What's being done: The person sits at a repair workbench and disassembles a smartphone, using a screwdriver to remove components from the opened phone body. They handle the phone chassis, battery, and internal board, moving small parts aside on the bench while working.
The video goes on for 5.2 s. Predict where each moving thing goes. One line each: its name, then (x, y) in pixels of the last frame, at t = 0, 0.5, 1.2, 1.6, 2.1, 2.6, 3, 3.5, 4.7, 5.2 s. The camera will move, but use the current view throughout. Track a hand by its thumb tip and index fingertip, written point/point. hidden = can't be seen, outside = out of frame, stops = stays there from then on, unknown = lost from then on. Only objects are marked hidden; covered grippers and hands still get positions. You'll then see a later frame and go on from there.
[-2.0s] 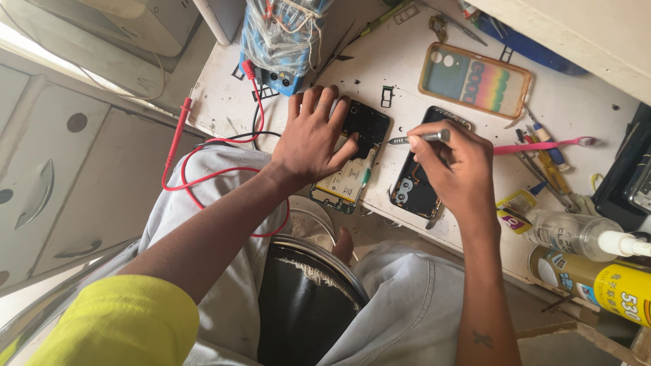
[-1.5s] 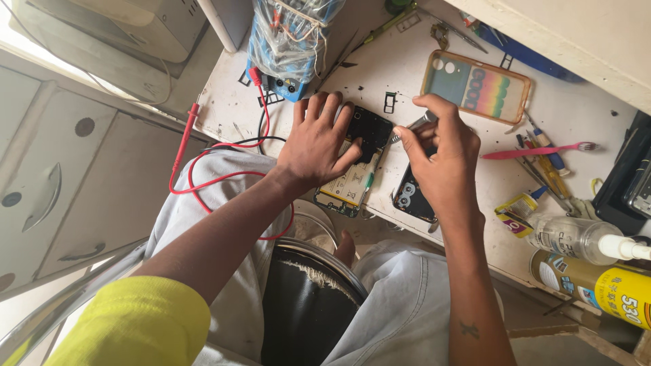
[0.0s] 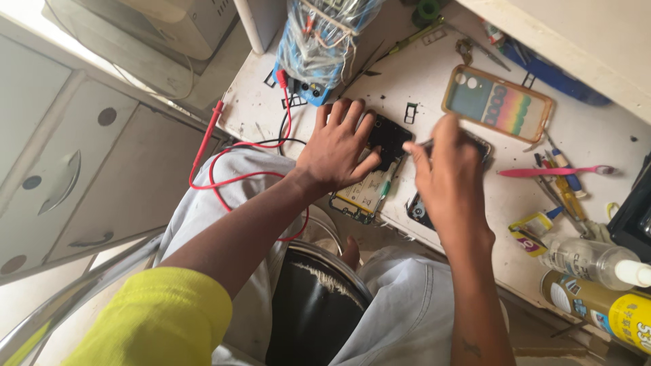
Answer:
silver precision screwdriver: (427, 148) (425, 148) (406, 155) (400, 149) (411, 153) (422, 157) (427, 159) (408, 139) (407, 133) (403, 134)
opened phone body with yellow battery: (372, 168) (369, 166) (361, 168) (355, 169) (357, 169) (355, 169) (356, 168) (357, 167) (363, 159) (363, 161)
left hand: (380, 154)/(366, 116) (378, 153)/(365, 115) (368, 156)/(354, 117) (365, 156)/(350, 118) (363, 156)/(348, 118) (363, 156)/(346, 119) (363, 153)/(347, 117) (359, 144)/(350, 109) (359, 136)/(351, 120) (360, 139)/(347, 122)
right hand: (405, 147)/(432, 137) (409, 146)/(436, 142) (405, 160)/(414, 155) (394, 145)/(402, 147) (398, 146)/(408, 152) (410, 158)/(415, 151) (423, 160)/(426, 152) (408, 140)/(410, 137) (402, 129)/(405, 126) (397, 132)/(399, 129)

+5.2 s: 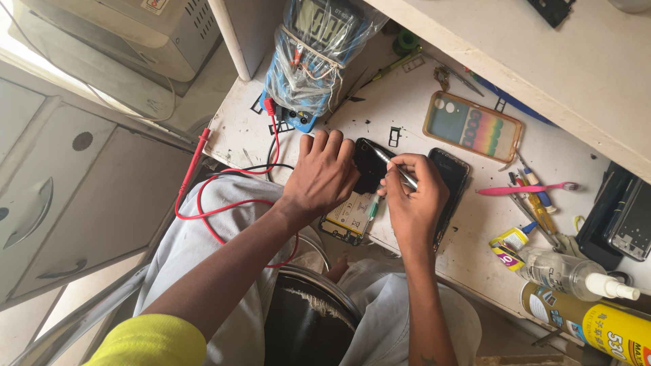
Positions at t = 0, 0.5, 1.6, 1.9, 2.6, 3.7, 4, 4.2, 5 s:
silver precision screwdriver: (396, 168) (394, 168) (396, 167) (397, 161) (393, 160) (359, 121) (357, 129) (352, 129) (357, 136)
left hand: (354, 171)/(342, 154) (355, 170)/(342, 153) (357, 174)/(359, 144) (358, 174)/(361, 147) (358, 173)/(360, 145) (352, 180)/(350, 159) (349, 178)/(345, 157) (348, 178)/(344, 158) (351, 182)/(349, 161)
right hand: (390, 165)/(392, 162) (388, 165)/(390, 160) (389, 166)/(394, 160) (392, 162)/(397, 154) (386, 159)/(390, 150) (355, 118)/(363, 114) (356, 120)/(373, 124) (355, 117)/(358, 117) (353, 119)/(375, 134)

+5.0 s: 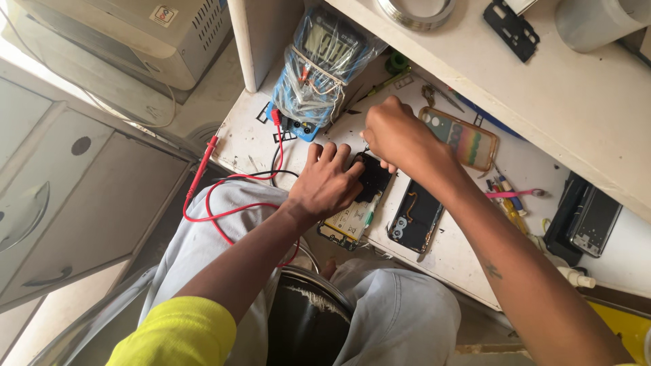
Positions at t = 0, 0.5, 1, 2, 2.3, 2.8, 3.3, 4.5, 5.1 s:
silver precision screwdriver: (366, 147) hidden hidden hidden hidden (511, 245) (410, 297) (484, 262) (483, 309)
opened phone body with yellow battery: (356, 200) (354, 201) (354, 201) (354, 203) (354, 207) (363, 212) (366, 223) (374, 218) (368, 245)
left hand: (357, 187)/(356, 169) (356, 189)/(353, 171) (356, 187)/(351, 171) (355, 188)/(353, 170) (354, 193)/(351, 175) (365, 201)/(373, 168) (368, 210)/(379, 178) (372, 204)/(387, 173) (358, 232)/(371, 197)
right hand: (362, 133)/(381, 147) (367, 138)/(381, 149) (372, 144)/(380, 147) (372, 143)/(384, 148) (371, 146)/(379, 154) (480, 239)/(481, 233) (421, 273)/(440, 257) (439, 265)/(457, 261) (431, 284)/(448, 284)

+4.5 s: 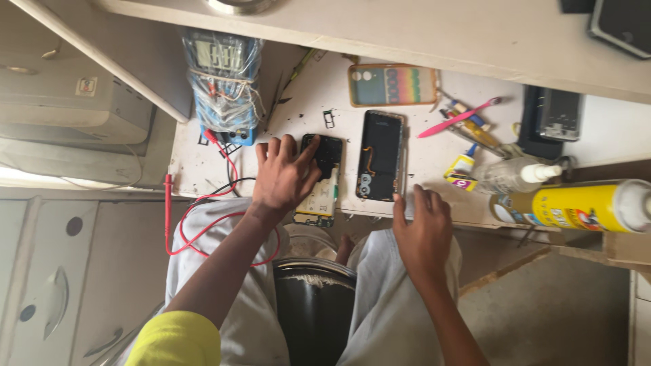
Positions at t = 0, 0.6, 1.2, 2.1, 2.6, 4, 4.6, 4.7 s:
silver precision screwdriver: (404, 178) (412, 219) (400, 219) (400, 219) (400, 219) hidden hidden hidden
black phone back housing with camera lenses: (381, 157) (381, 157) (380, 163) (352, 218) (307, 258) (394, 186) stops
opened phone body with yellow battery: (318, 180) (315, 205) (309, 210) (303, 213) (299, 211) (312, 212) (314, 204) (314, 205)
left hand: (316, 168)/(317, 135) (307, 197)/(303, 162) (284, 262)/(278, 243) (288, 271)/(282, 244) (286, 292)/(289, 245) (304, 203)/(307, 192) (314, 202)/(311, 185) (314, 199)/(311, 186)
right hand: (398, 198)/(415, 188) (396, 218)/(413, 212) (360, 236)/(366, 215) (344, 304)/(340, 294) (293, 348)/(284, 336) (375, 248)/(366, 229) (376, 244)/(365, 224) (378, 244)/(365, 224)

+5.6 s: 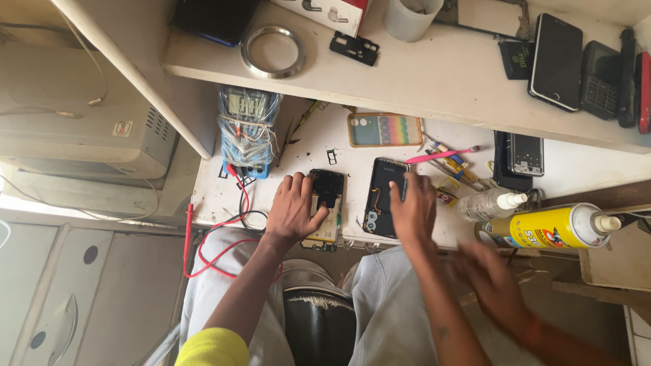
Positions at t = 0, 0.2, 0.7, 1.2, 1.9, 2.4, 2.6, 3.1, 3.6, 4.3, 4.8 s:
silver precision screwdriver: hidden (408, 177) (419, 174) (346, 157) (332, 153) (321, 158) stops
opened phone body with yellow battery: (324, 209) (323, 208) (321, 207) (320, 205) (317, 204) stops
right hand: (395, 183)/(407, 176) (401, 178)/(414, 180) (415, 170)/(428, 155) (352, 162)/(353, 145) (338, 156)/(339, 141) (325, 151)/(333, 151) (326, 158)/(340, 155) (328, 159)/(334, 158) (324, 155)/(329, 149) stops

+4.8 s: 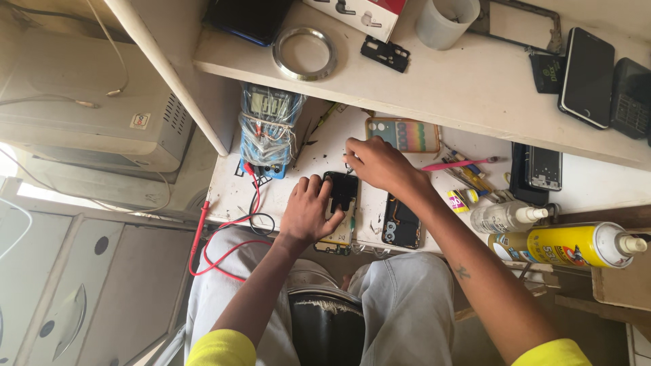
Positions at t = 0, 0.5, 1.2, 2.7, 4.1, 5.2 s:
silver precision screwdriver: (352, 167) (356, 165) (356, 158) (360, 192) (356, 193) (344, 178)
left hand: (340, 209)/(327, 184) (340, 209)/(327, 185) (341, 208)/(327, 182) (334, 195)/(324, 180) stops
right hand: (348, 161)/(354, 157) (355, 166)/(354, 155) (350, 163)/(357, 155) (360, 192)/(363, 190) (354, 193)/(358, 187) (340, 168)/(351, 170)

